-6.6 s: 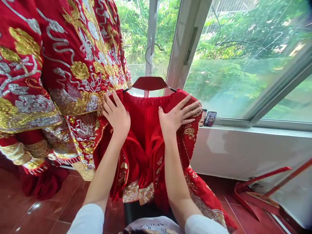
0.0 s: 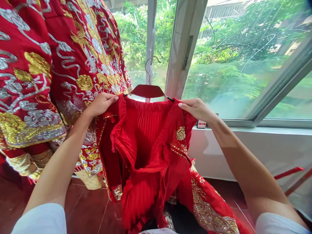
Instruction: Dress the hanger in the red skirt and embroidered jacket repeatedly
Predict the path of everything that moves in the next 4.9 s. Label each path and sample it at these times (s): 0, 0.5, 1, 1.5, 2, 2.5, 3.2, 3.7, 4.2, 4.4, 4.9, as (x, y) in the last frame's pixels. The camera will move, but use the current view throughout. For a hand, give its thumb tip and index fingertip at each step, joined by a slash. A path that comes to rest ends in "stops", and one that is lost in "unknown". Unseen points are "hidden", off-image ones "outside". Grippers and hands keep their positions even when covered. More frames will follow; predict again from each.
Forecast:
red pleated skirt with gold embroidery: (146, 153) (148, 150) (149, 151) (152, 154) (156, 151) (150, 154) (162, 149) (152, 156) (153, 150) stops
right hand: (179, 102)/(178, 109) (181, 103)/(183, 109) (187, 97)/(182, 103) (172, 118)/(174, 120) (201, 82)/(210, 84) (190, 95)/(188, 96) (222, 106)/(221, 112) (190, 109)/(187, 110) (182, 86)/(178, 96) (178, 84)/(171, 92) (186, 105)/(180, 100)

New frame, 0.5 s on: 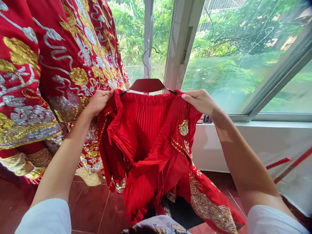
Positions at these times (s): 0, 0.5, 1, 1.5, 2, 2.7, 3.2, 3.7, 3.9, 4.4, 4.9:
red pleated skirt with gold embroidery: (147, 146) (148, 147) (151, 149) (155, 146) (149, 150) (161, 144) (152, 151) (152, 146) (152, 144) (151, 145) (149, 146)
left hand: (117, 91)/(113, 102) (109, 100)/(109, 98) (138, 102)/(132, 98) (171, 90)/(169, 94) (166, 90)/(171, 84) (165, 90)/(165, 95) (131, 82)/(134, 79) (114, 93)/(116, 98) (112, 93)/(114, 95) (117, 97)/(115, 104) (115, 98)/(116, 102)
right hand: (180, 97)/(182, 103) (186, 90)/(181, 98) (170, 113)/(173, 115) (200, 75)/(209, 76) (188, 89)/(187, 90) (221, 99)/(219, 105) (189, 103)/(186, 104) (180, 80)/(177, 90) (177, 77)/(169, 86) (185, 99)/(179, 95) (185, 99)/(182, 99)

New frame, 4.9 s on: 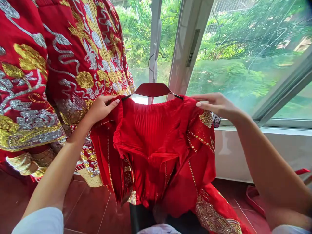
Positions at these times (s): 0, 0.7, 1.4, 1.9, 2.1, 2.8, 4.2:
red pleated skirt with gold embroidery: (153, 151) (152, 147) (155, 151) (160, 152) (159, 151) (157, 141) (155, 141)
left hand: (120, 101)/(120, 104) (116, 143)/(115, 150) (141, 134)/(140, 138) (146, 132)/(139, 135) (143, 135)/(137, 141) (147, 145)/(139, 154) (145, 178)/(147, 178)
right hand: (193, 104)/(189, 103) (174, 148)/(184, 163) (146, 134)/(152, 143) (142, 140)/(150, 149) (145, 142)/(152, 150) (148, 162)/(147, 162) (146, 162)/(145, 170)

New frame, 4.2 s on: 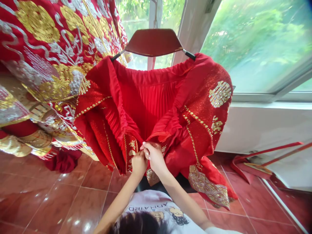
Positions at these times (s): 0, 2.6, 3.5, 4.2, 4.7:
red pleated skirt with gold embroidery: (154, 120) (152, 130) (150, 130) (151, 129) (153, 126)
left hand: (143, 155)/(145, 155) (140, 129)/(138, 130) (145, 147)/(148, 151) (137, 143)/(140, 149) (141, 129)/(138, 130)

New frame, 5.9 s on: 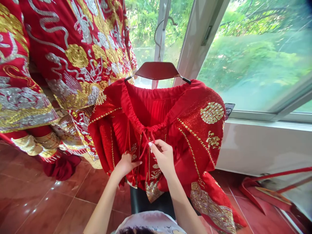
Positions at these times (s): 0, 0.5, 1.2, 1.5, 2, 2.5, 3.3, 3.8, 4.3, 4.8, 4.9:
right hand: (150, 142)/(151, 148) (147, 143)/(145, 140) (173, 118)/(171, 121) (160, 114)/(156, 113) (164, 117)/(160, 121) (156, 112)/(157, 111) (158, 119)/(149, 93) (150, 102)/(149, 76) (151, 108)/(146, 90) (154, 109)/(152, 89) (155, 109)/(153, 89)

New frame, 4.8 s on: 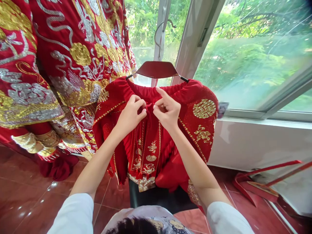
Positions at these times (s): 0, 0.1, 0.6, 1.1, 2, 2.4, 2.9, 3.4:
left hand: (146, 110)/(147, 111) (145, 112)/(146, 112) (148, 112)/(146, 112) (148, 112)/(146, 112) (145, 108)/(143, 109) (139, 108)/(144, 101) (138, 107)/(142, 98) (138, 106)/(135, 97)
right hand: (155, 106)/(153, 87) (155, 106)/(153, 88) (153, 108)/(153, 90) (151, 108)/(153, 89) (159, 107)/(160, 92) (161, 109)/(157, 98) (163, 108)/(159, 98) (163, 106)/(163, 94)

